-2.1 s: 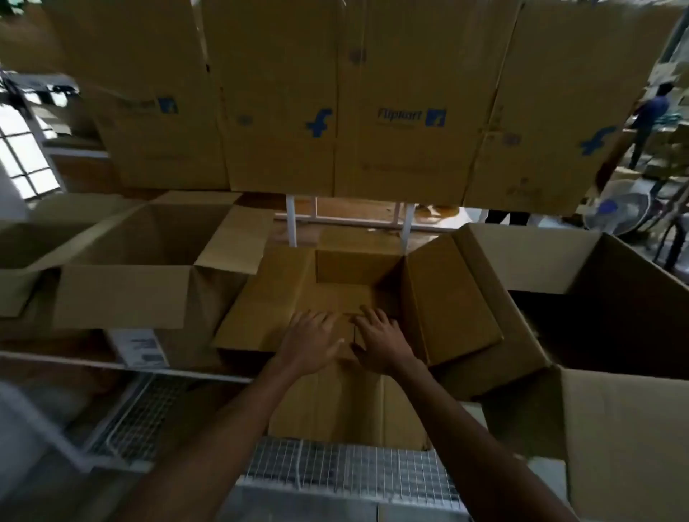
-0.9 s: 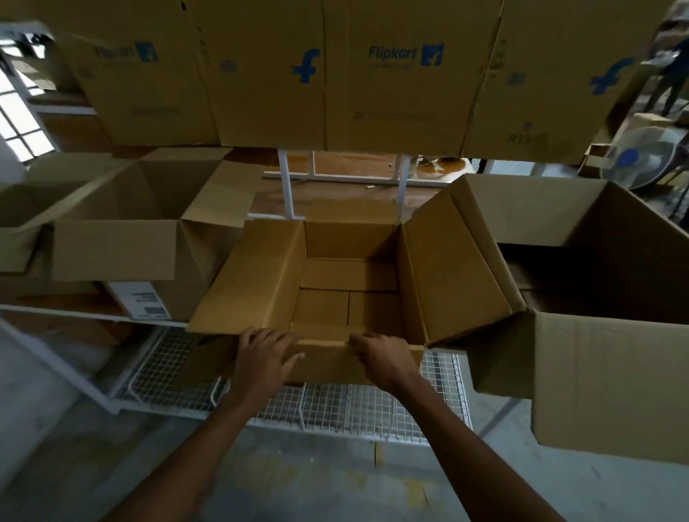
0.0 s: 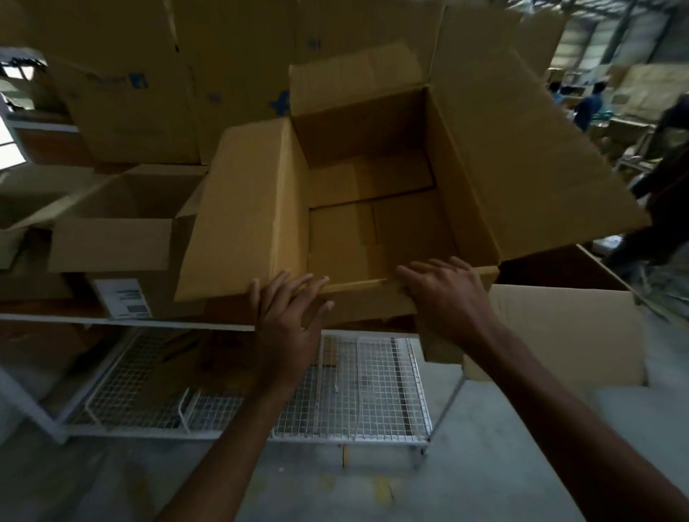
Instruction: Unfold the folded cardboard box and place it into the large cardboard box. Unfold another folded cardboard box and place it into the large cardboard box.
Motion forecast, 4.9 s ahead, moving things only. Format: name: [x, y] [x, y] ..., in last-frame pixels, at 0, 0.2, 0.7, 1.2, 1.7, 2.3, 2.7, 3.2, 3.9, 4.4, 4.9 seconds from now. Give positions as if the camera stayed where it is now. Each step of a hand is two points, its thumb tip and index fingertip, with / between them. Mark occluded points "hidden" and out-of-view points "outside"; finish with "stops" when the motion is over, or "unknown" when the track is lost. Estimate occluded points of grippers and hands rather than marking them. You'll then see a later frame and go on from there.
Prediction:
wide yellow-brown cardboard box: [371, 205] [431, 183] [541, 167] [563, 196] [538, 211] [508, 247] [500, 255] [502, 272] stops
tall cardboard box with white label: [135, 237] [135, 237] [135, 237] [135, 237] [135, 237] [135, 237] [135, 237] [135, 237] [135, 237] [135, 237] [160, 252]
left hand: [328, 300]/[322, 279] [381, 278]/[375, 254] [498, 224]/[492, 220] [503, 216]/[533, 192] [511, 210]/[535, 192] [482, 258]/[499, 243] [488, 277]/[491, 261] [510, 267]/[499, 241] [352, 253]/[337, 226] [201, 267]/[185, 241] [137, 235]/[133, 215]
right hand: [403, 305]/[395, 276] [466, 283]/[459, 262] [581, 248]/[578, 235] [614, 240]/[609, 225] [601, 239]/[594, 225] [561, 283]/[550, 259] [544, 281]/[539, 260] [527, 270]/[530, 244] [354, 243]/[355, 217] [200, 260]/[194, 237] [169, 233]/[159, 224]

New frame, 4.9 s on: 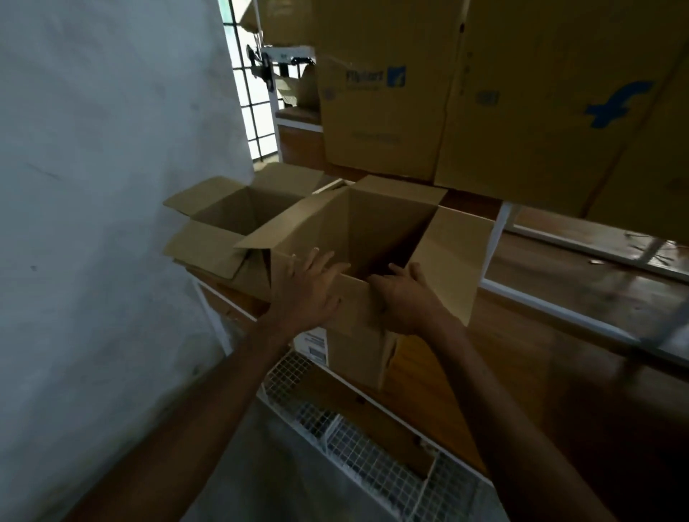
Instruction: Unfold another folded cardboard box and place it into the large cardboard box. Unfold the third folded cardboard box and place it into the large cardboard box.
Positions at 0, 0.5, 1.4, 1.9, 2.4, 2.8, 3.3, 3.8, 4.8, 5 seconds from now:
tall cardboard box with white label: [355, 269] [364, 276] outside hidden outside outside outside outside stops
left hand: [342, 297]/[346, 265] [362, 308]/[358, 292] unknown
right hand: [381, 306]/[372, 285] [394, 316]/[388, 312] unknown

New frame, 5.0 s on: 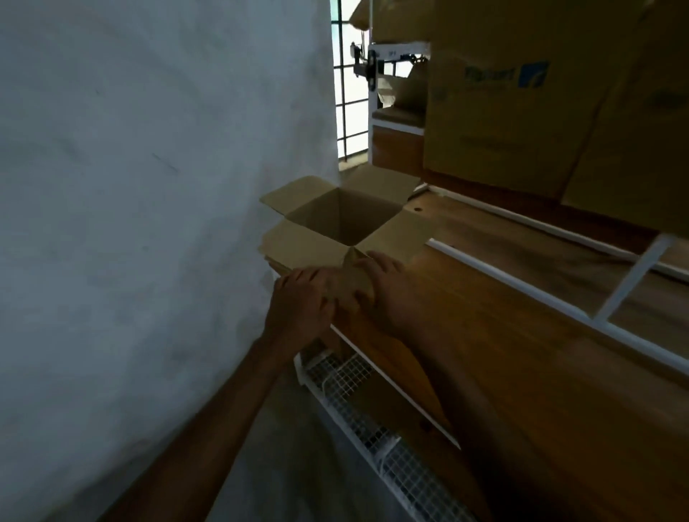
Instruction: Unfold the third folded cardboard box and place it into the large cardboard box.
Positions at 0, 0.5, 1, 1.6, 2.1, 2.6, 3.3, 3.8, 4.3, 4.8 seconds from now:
small plain cardboard box: [344, 231] [342, 234] [346, 235] [412, 240] [490, 254] [609, 335] hidden hidden hidden hidden
left hand: [338, 294]/[330, 274] [309, 244]/[315, 229] [315, 243]/[322, 235] [379, 260]/[390, 249] [492, 321]/[515, 306] outside unknown
right hand: [355, 291]/[359, 256] [342, 261]/[339, 242] [342, 254]/[340, 242] [418, 291]/[410, 256] [553, 355]/[545, 325] outside unknown

